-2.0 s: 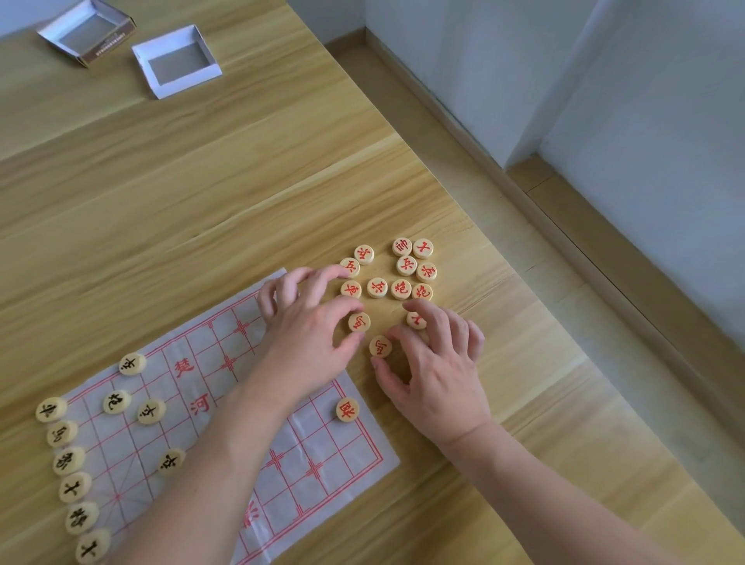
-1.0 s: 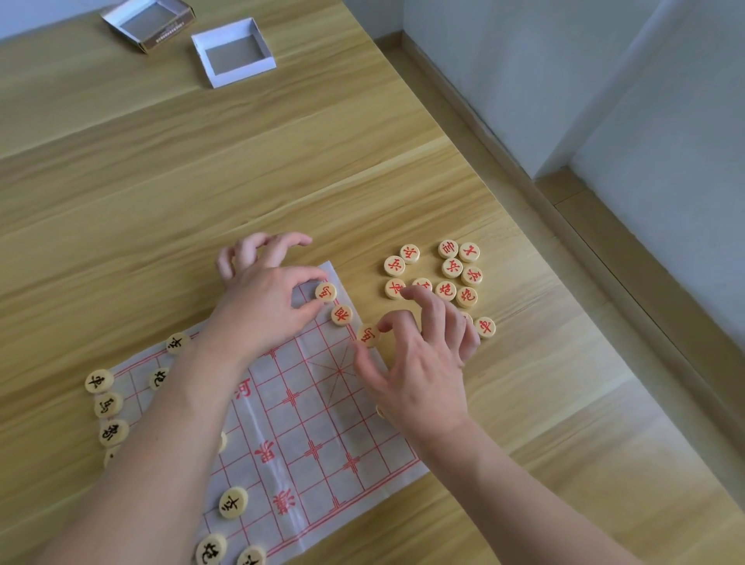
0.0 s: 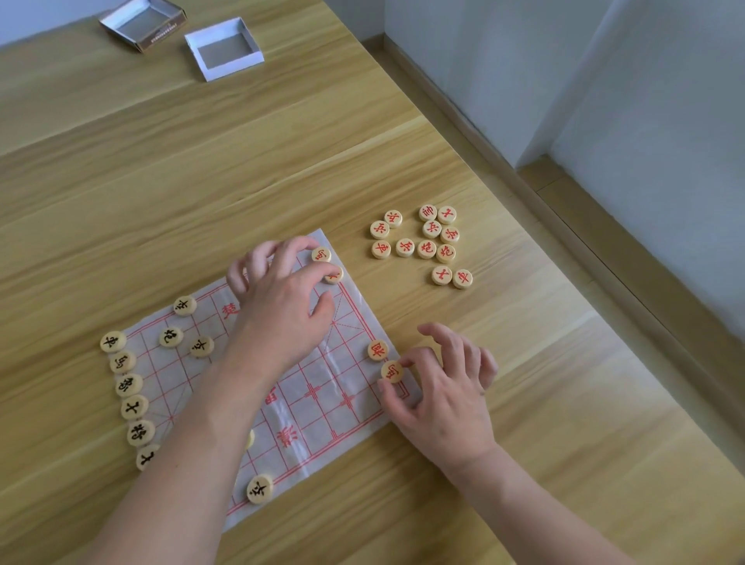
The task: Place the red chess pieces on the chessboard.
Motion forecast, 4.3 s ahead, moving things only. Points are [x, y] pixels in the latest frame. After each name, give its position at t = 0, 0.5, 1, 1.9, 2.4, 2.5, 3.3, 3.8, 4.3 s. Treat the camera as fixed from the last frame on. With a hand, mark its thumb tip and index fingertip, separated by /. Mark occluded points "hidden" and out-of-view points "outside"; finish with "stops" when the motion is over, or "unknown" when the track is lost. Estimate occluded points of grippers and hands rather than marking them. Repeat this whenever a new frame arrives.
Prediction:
red chariot chess piece: [381, 248] [381, 248] [381, 248] [381, 248] [381, 248] [381, 248] [381, 252] [324, 233] [296, 239]
red chariot chess piece: [462, 278] [462, 278] [462, 278] [472, 269] [465, 269] [464, 270] [459, 271] [402, 263] [351, 273]
left hand: [322, 294]/[336, 279] [340, 299]/[351, 285] [388, 274]/[395, 263] [409, 248]/[414, 242] [369, 224]/[370, 217] [367, 226]/[369, 217] [382, 264]/[381, 252] [330, 240]/[320, 230] [306, 244]/[294, 236]
right hand: [383, 378]/[405, 368] [396, 361]/[414, 350] [456, 285]/[478, 270] [469, 274]/[482, 269] [466, 273]/[477, 267] [464, 274]/[476, 266] [460, 273]/[471, 268] [397, 263]/[412, 260] [345, 276]/[361, 268]

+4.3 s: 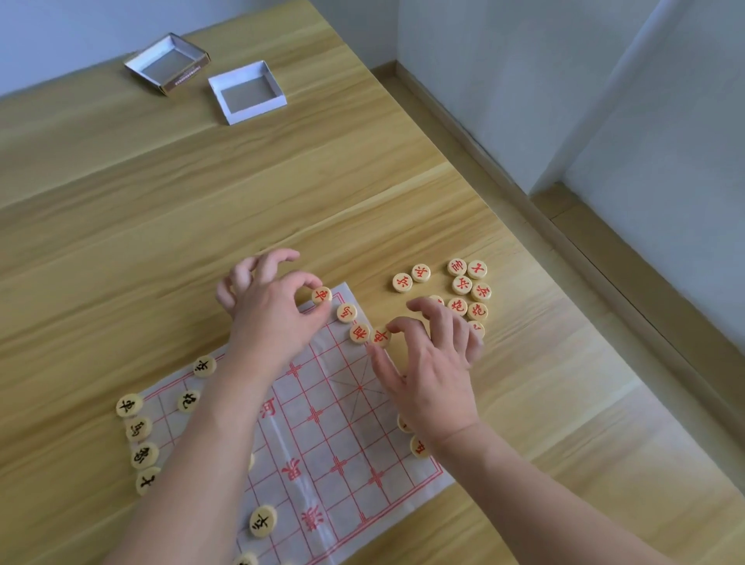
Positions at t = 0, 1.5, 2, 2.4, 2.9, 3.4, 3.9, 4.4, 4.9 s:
red chariot chess piece: [321, 296] [339, 294] stops
red chariot chess piece: [381, 337] [391, 346] [437, 437] [440, 472] stops
red soldier chess piece: [402, 282] [402, 282] [402, 282] [402, 282] [402, 282] [402, 282] [402, 282] [397, 289] [395, 297]
left hand: [332, 303]/[319, 294] [307, 300]/[350, 275] [346, 346]/[378, 319] [371, 384]/[395, 358] [382, 379]/[405, 357] [407, 340]/[415, 323] [389, 293]/[391, 274] [404, 285]/[387, 284] [398, 308]/[395, 294]
right hand: [375, 342]/[391, 331] [387, 350]/[400, 341] [432, 445]/[446, 431] [434, 483]/[454, 469] [449, 452]/[463, 428] [474, 336]/[488, 323] [425, 306]/[444, 305] [428, 319]/[444, 309] [428, 317]/[440, 314]

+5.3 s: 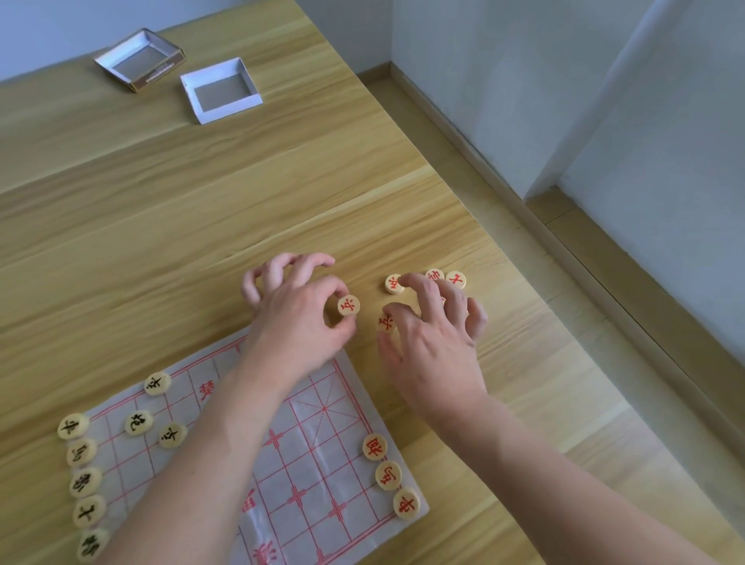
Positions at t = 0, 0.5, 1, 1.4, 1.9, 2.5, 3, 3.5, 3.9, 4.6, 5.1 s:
red soldier chess piece: [348, 305] [223, 335] [232, 345] stops
red soldier chess piece: [387, 322] [302, 359] [282, 391] [296, 461] [314, 564] stops
red soldier chess piece: [395, 283] [395, 283] [395, 283] [395, 283] [395, 283] [395, 283] [395, 283] [392, 286] [391, 286] [322, 303] [245, 386]
red soldier chess piece: [437, 297] [437, 297] [437, 297] [437, 297] [437, 297] [437, 297] [437, 297] [437, 297] [434, 295] [370, 326] [301, 410]
left hand: [351, 316]/[342, 307] [230, 341]/[221, 337] [239, 350]/[228, 341] [223, 364]/[217, 340] [236, 397]/[231, 368] [278, 379]/[278, 337] [365, 309]/[365, 283] [397, 289]/[394, 282] [393, 294]/[385, 284] [328, 312]/[317, 306] [253, 393]/[242, 385]
right hand: [385, 331]/[392, 330] [299, 369]/[302, 353] [281, 403]/[283, 389] [295, 473]/[292, 454] outside/[310, 560] [368, 434]/[371, 397] [442, 314]/[448, 304] [453, 288]/[454, 287] [428, 295]/[448, 299] [365, 334]/[380, 333] [301, 424]/[312, 413]

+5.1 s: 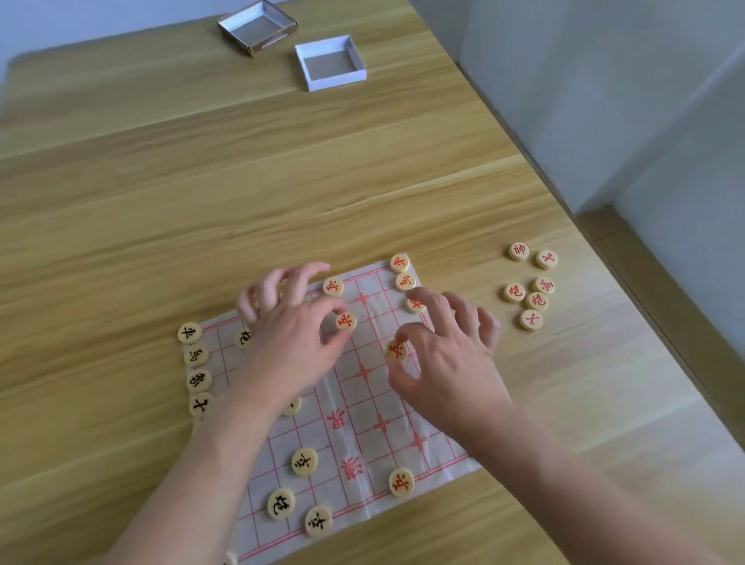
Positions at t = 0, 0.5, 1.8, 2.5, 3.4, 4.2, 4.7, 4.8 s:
red soldier chess piece: [396, 350] [385, 405] [382, 426] stops
red advisor chess piece: [547, 259] [547, 259] [547, 259] [547, 260] [452, 263] [422, 322] hidden hidden
red advisor chess piece: [531, 319] [531, 319] [531, 319] [537, 324] [500, 339] [441, 372] stops
left hand: [351, 330]/[342, 321] [350, 332]/[341, 312] [473, 296]/[476, 286] [542, 264]/[558, 253] [459, 270]/[442, 264] [431, 325]/[408, 331] [442, 291]/[435, 295] [455, 292]/[453, 289]
right hand: [397, 361]/[404, 355] [388, 415]/[389, 407] [529, 328]/[550, 328] [525, 324]/[553, 327] [491, 339]/[511, 343] [430, 378]/[458, 377] [503, 318]/[512, 307] [525, 304]/[531, 296]

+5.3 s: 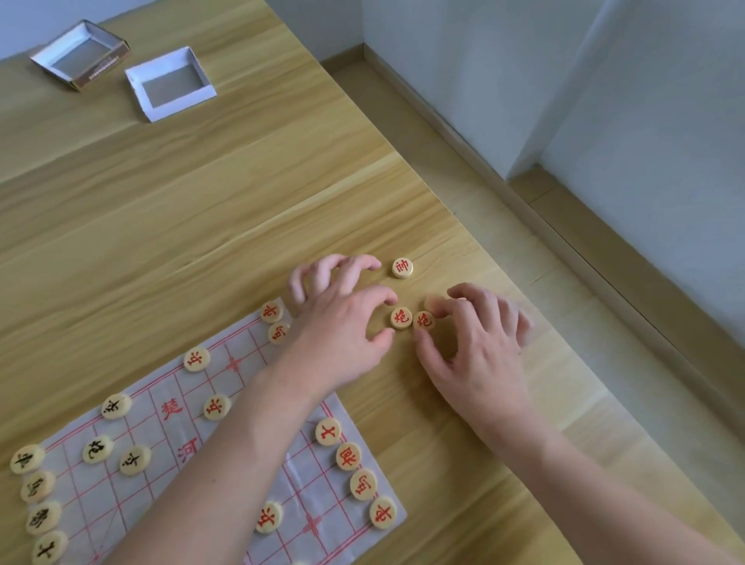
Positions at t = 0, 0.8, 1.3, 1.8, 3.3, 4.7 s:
red cannon chess piece: [400, 317] [385, 313] [383, 315] [345, 335] [234, 358] [231, 365]
red cannon chess piece: [424, 320] [424, 323] [424, 324] [387, 349] [277, 393] [294, 452]
left hand: [390, 330]/[392, 308] [385, 324]/[383, 310] [386, 324]/[378, 315] [351, 345]/[336, 343] [241, 366]/[210, 380] [191, 424]/[212, 389]
right hand: [419, 328]/[438, 315] [416, 330]/[436, 314] [418, 331]/[439, 322] [379, 360]/[398, 344] [273, 409]/[284, 388] [289, 470]/[297, 449]

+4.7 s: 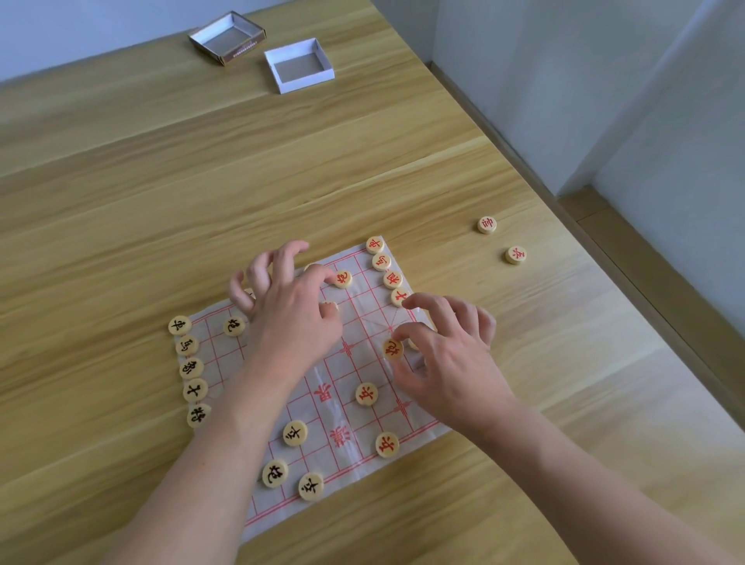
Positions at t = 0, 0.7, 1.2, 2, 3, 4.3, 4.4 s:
red cannon chess piece: [393, 347] [405, 405] [404, 410] stops
red general chess piece: [487, 224] [487, 224] [487, 224] [487, 224] [487, 225] [471, 243] [460, 249]
left hand: [315, 313]/[334, 288] [324, 354]/[343, 329] [340, 358]/[353, 341] [397, 316]/[407, 309] [480, 236]/[482, 223] [476, 246]/[465, 244] [466, 253]/[454, 250]
right hand: [393, 356]/[397, 344] [407, 421]/[411, 408] [400, 428]/[423, 414] [476, 338]/[473, 321] [513, 254]/[523, 249] [517, 258]/[523, 252] [512, 261]/[516, 255]

